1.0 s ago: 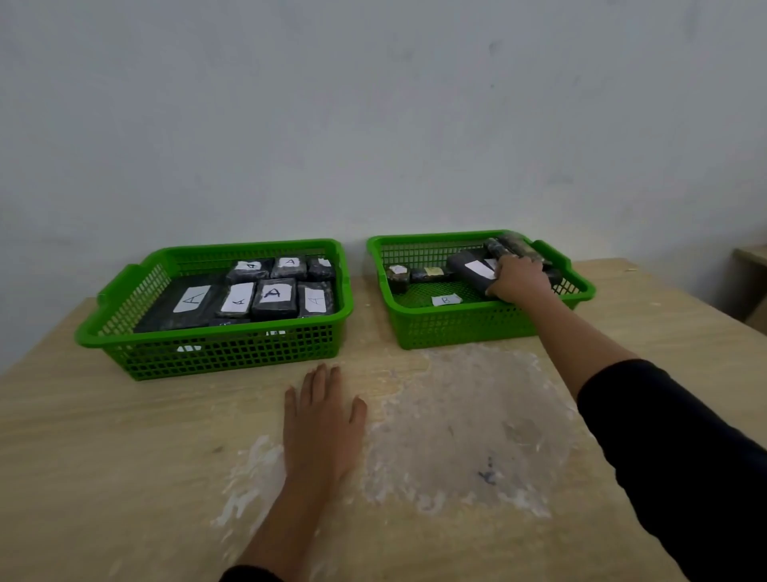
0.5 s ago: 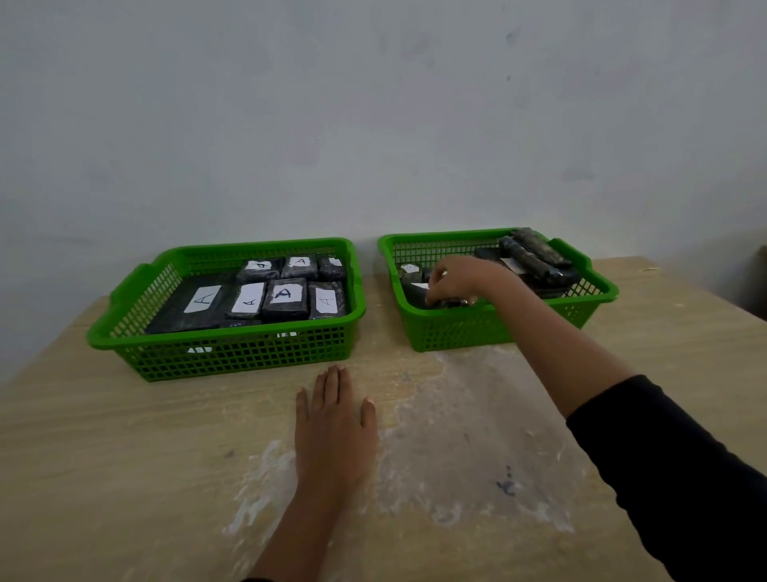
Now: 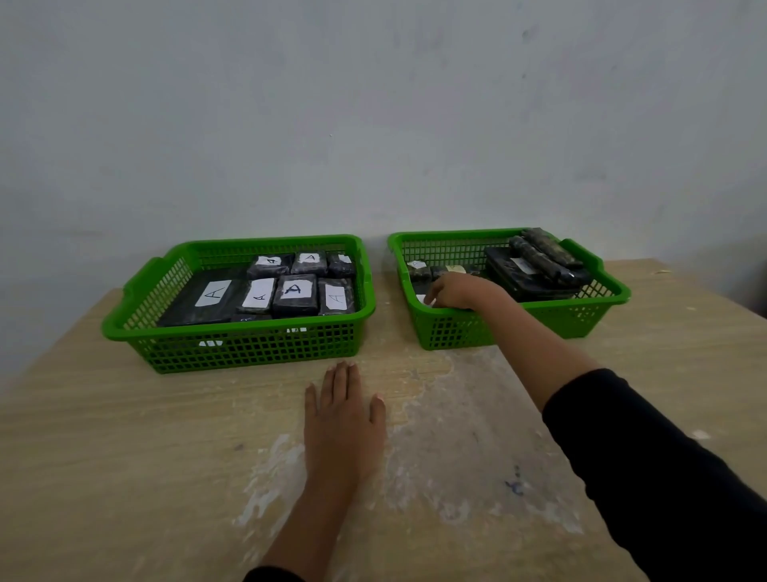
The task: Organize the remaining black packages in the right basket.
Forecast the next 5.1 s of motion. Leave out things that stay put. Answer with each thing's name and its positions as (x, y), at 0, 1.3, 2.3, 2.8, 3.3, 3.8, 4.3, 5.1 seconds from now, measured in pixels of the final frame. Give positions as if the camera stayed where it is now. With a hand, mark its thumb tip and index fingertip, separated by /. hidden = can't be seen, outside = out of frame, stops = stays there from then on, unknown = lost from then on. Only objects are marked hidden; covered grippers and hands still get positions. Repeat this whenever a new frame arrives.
shiny black package labeled B: (551, 247) (481, 261) (461, 293) stops
slim black package with white label: (541, 262) (541, 262) (541, 262) (548, 260) (515, 263) (491, 284) (493, 290) (491, 291)
right hand: (431, 300)/(430, 300) (518, 267)/(510, 264) (485, 288)/(480, 288) (534, 278)/(567, 265) (517, 259)/(519, 248) (496, 301)/(504, 291) (507, 290)/(484, 295) (507, 291)/(500, 292)

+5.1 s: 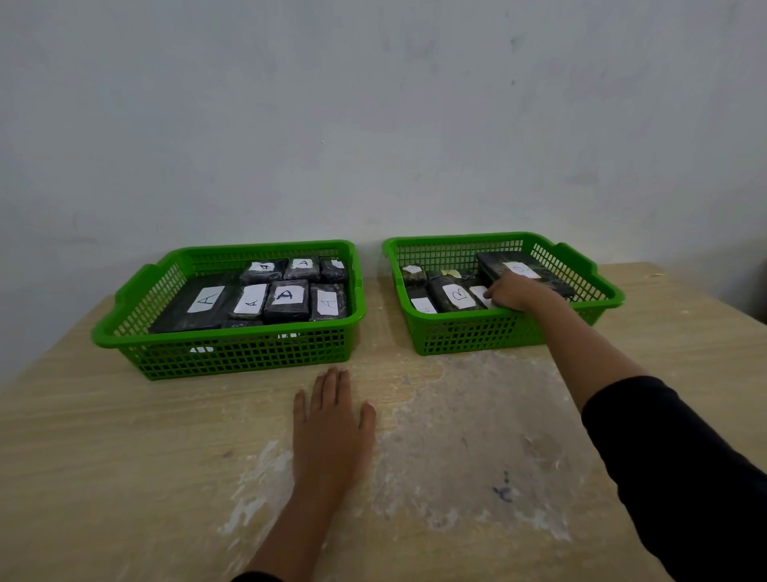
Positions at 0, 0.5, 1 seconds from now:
right hand: (498, 295)/(492, 297) (489, 297)/(464, 309) (524, 283)/(536, 271)

